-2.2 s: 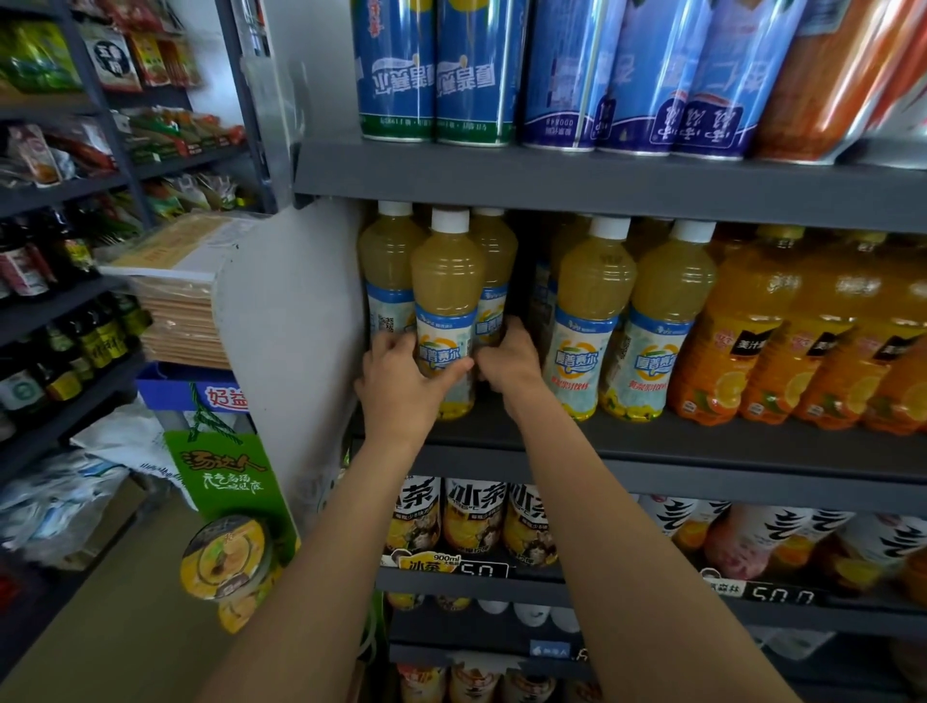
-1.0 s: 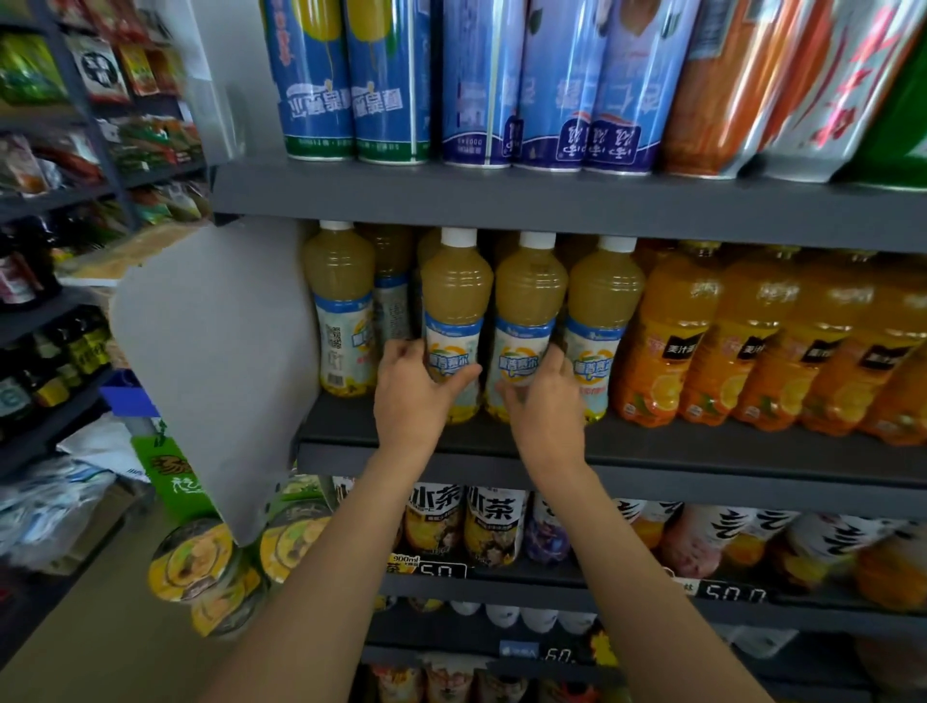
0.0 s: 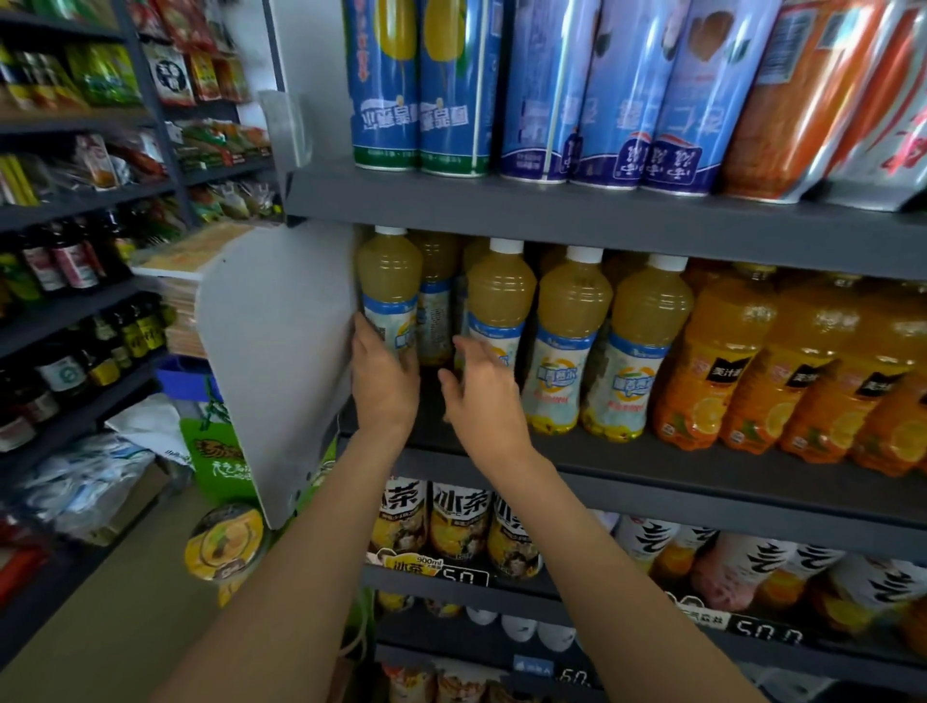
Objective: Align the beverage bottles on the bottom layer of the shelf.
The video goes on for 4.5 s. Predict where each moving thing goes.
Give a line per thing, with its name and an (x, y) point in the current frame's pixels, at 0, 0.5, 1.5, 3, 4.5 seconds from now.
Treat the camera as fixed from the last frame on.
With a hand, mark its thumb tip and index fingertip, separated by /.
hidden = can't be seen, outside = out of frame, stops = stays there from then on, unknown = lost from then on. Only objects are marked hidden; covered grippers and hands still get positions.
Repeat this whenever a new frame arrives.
yellow drink bottle with white cap: (390, 304) (380, 306) (408, 316) stops
left hand: (409, 348)/(361, 309) (394, 357)/(351, 315) (421, 392)/(379, 360) (457, 399)/(444, 355) (494, 400)/(470, 358)
right hand: (444, 365)/(453, 328) (412, 359)/(440, 322) (478, 390)/(513, 379) (542, 380)/(565, 369) (547, 398)/(583, 376)

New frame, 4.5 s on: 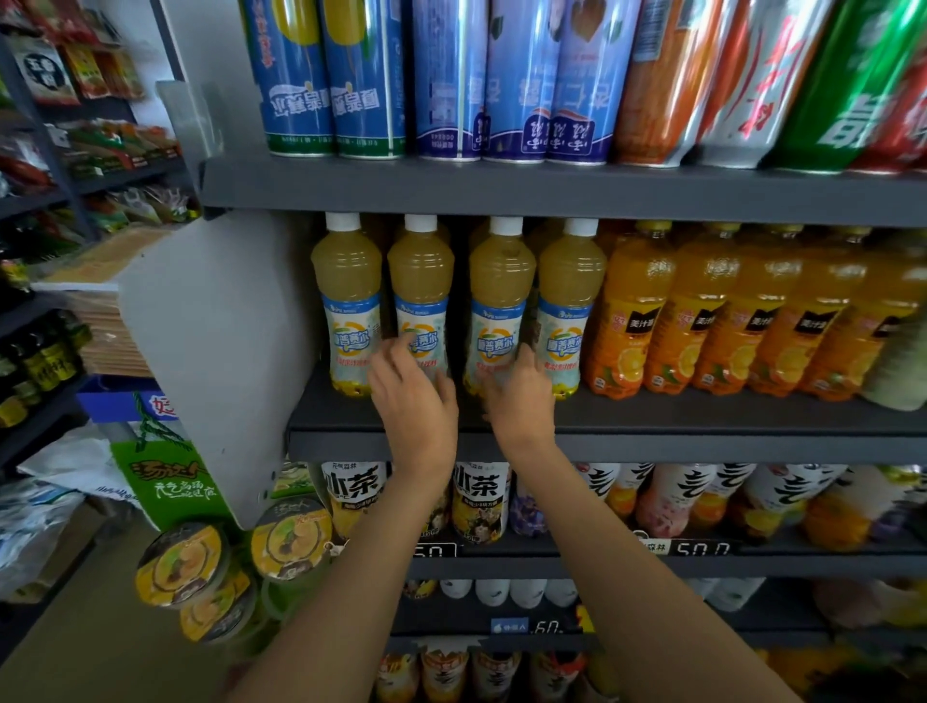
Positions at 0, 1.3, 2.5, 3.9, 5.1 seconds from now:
left hand: (438, 375)/(410, 337) (416, 359)/(380, 338) (417, 381)/(387, 336) (498, 388)/(457, 346) (643, 371)/(582, 345)
right hand: (487, 367)/(518, 343) (487, 355)/(500, 345) (482, 349)/(489, 343) (549, 389)/(579, 360) (661, 369)/(699, 359)

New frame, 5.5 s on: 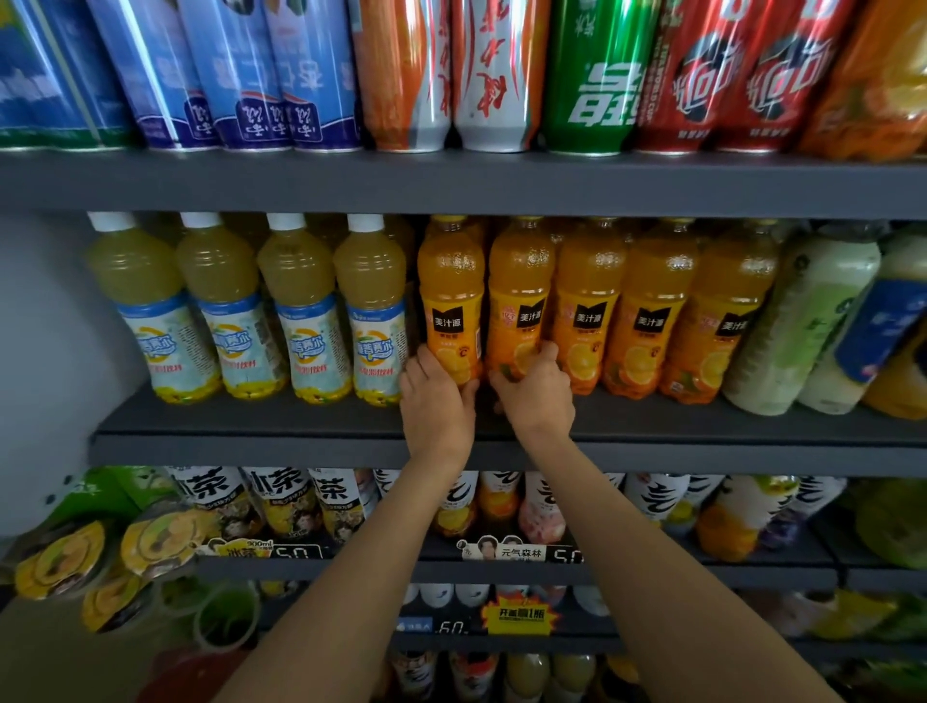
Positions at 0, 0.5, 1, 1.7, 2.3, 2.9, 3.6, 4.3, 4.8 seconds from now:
orange juice bottle with yellow cap: (519, 303) (523, 304) (526, 302) (525, 304) (529, 305) (530, 301) (538, 299) (522, 298) (495, 308)
orange juice bottle with yellow cap: (585, 306) (585, 306) (585, 306) (587, 304) (590, 304) (592, 300) (603, 301) stops
left hand: (471, 374)/(419, 338) (475, 379)/(426, 337) (475, 376)/(423, 339) (542, 381)/(490, 334) (537, 362)/(493, 319) (538, 358)/(497, 324) (548, 354)/(503, 316) (467, 354)/(415, 313) (523, 371)/(465, 334)
right hand: (488, 364)/(533, 351) (488, 372)/(533, 363) (492, 368)/(547, 363) (554, 364)/(605, 353) (560, 365)/(619, 360) (558, 357)/(616, 347) (569, 360)/(631, 352) (487, 365)/(533, 362) (496, 411)/(504, 396)

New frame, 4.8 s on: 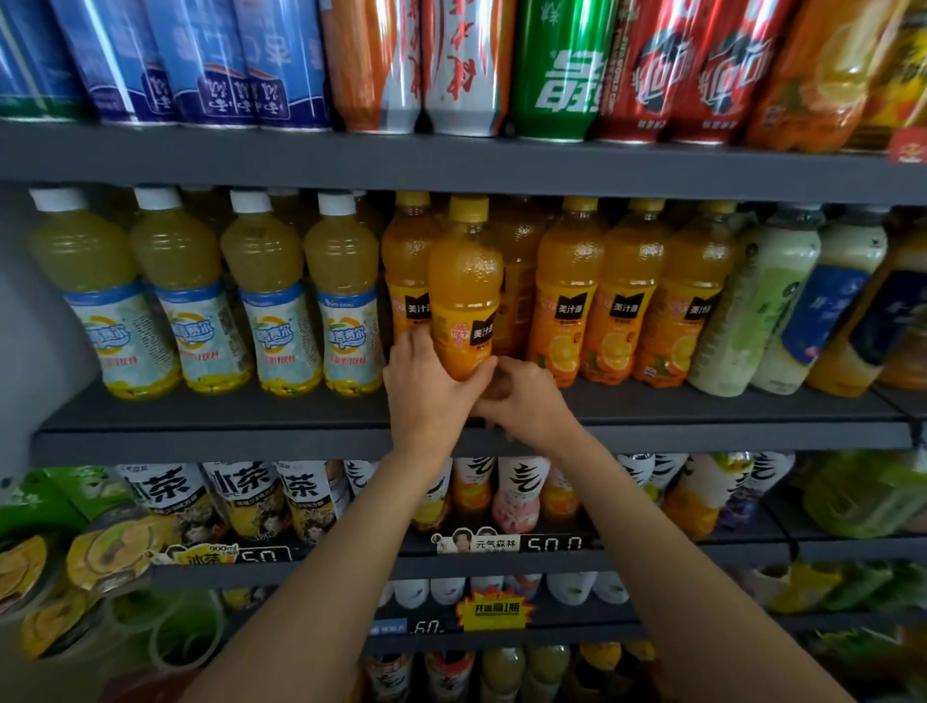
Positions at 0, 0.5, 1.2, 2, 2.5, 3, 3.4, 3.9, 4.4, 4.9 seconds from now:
orange juice bottle with yellow cap: (465, 294) (433, 309) (438, 310) (487, 289) stops
orange juice bottle with yellow cap: (568, 291) (568, 291) (568, 291) (537, 281) (534, 279) (535, 277) (535, 277) hidden hidden hidden
orange juice bottle with yellow cap: (626, 293) (626, 293) (626, 293) (626, 293) (626, 293) (629, 286) (620, 288) (552, 294) stops
orange juice bottle with yellow cap: (517, 275) (506, 269) (490, 273) hidden hidden hidden hidden hidden hidden hidden
orange juice bottle with yellow cap: hidden hidden hidden (585, 272) (585, 272) (585, 272) (585, 272) (585, 272) (596, 275) (604, 283)
left hand: (494, 356)/(436, 322) (454, 370)/(420, 329) (458, 368)/(424, 328) (498, 335)/(449, 294) (494, 340)/(459, 304) (504, 359)/(449, 311) (499, 357)/(448, 313) (493, 360)/(449, 314) (564, 358)/(512, 327) (552, 355)/(506, 326)
right hand: (467, 398)/(475, 383) (478, 333)/(516, 313) (494, 346)/(502, 310) (517, 337)/(545, 337) (520, 329)/(542, 323) (570, 311)/(597, 302) (584, 329)/(635, 316) (522, 338)/(563, 323) (570, 303)/(591, 314) (571, 323)/(600, 317)

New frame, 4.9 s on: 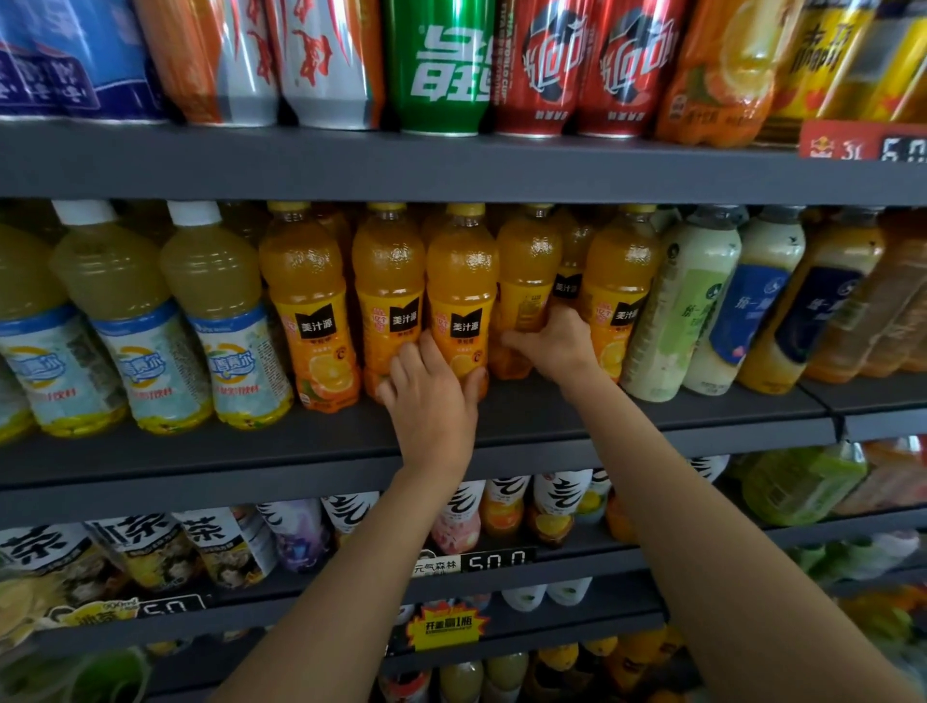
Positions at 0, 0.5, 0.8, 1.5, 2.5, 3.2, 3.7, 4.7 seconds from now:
orange juice bottle with yellow cap: (617, 294) (617, 294) (617, 294) (617, 294) (546, 297) (530, 294) stops
orange juice bottle with yellow cap: (569, 272) (569, 272) (569, 272) (569, 272) (569, 272) (569, 272) (577, 279) (590, 298)
left hand: (475, 369)/(425, 339) (476, 372)/(423, 340) (476, 369)/(424, 337) (477, 367)/(423, 334) (479, 375)/(427, 330) (445, 356)/(407, 337) (415, 361)/(367, 336) (508, 366)/(482, 334)
right hand: (497, 332)/(529, 322) (495, 342)/(539, 326) (493, 345)/(550, 328) (492, 339)/(528, 322) (515, 343)/(577, 332) (587, 320)/(584, 337) (558, 310)/(583, 315) (556, 346)/(596, 327)

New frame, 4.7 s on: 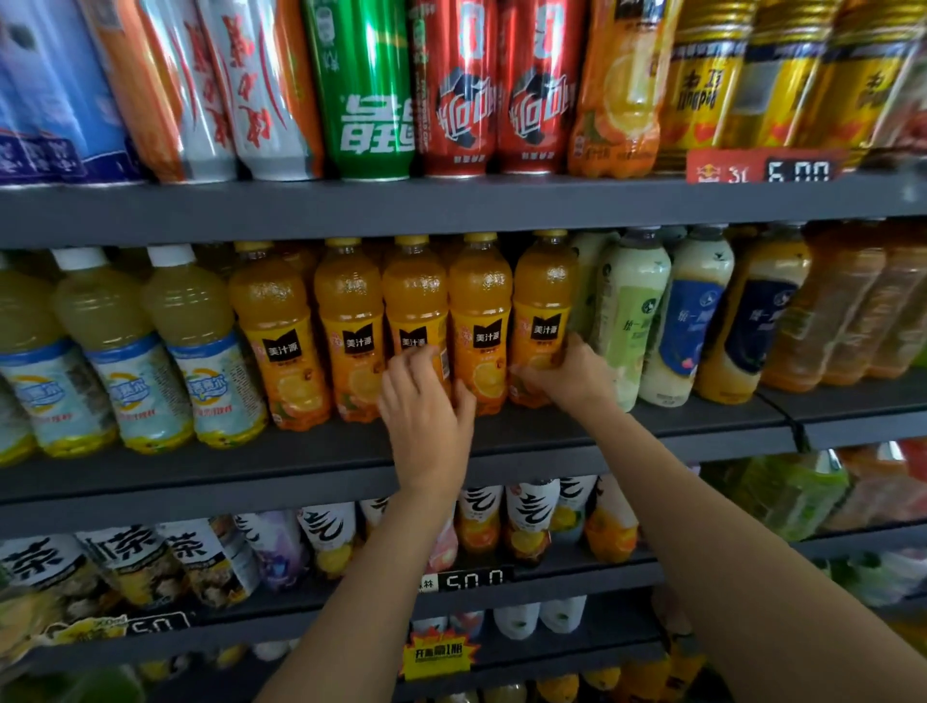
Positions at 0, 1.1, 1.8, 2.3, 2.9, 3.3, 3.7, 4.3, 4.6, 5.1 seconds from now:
orange juice bottle with yellow cap: (479, 323) (479, 323) (491, 316) (497, 312) stops
orange juice bottle with yellow cap: (542, 317) (509, 347) (472, 344) (468, 344) (473, 337) (474, 336) (474, 338) stops
left hand: (458, 382)/(433, 353) (511, 379)/(467, 369) (482, 378)/(439, 363) (486, 374)/(434, 364) (485, 376)/(445, 362) (486, 376)/(442, 361) stops
right hand: (511, 363)/(554, 345) (482, 421)/(488, 393) (476, 363)/(497, 343) (520, 331)/(509, 322) (480, 331)/(486, 306) (510, 334)/(529, 321) (487, 335)/(511, 319) (497, 332)/(523, 315) (509, 321)/(513, 317) (492, 336)/(490, 316)

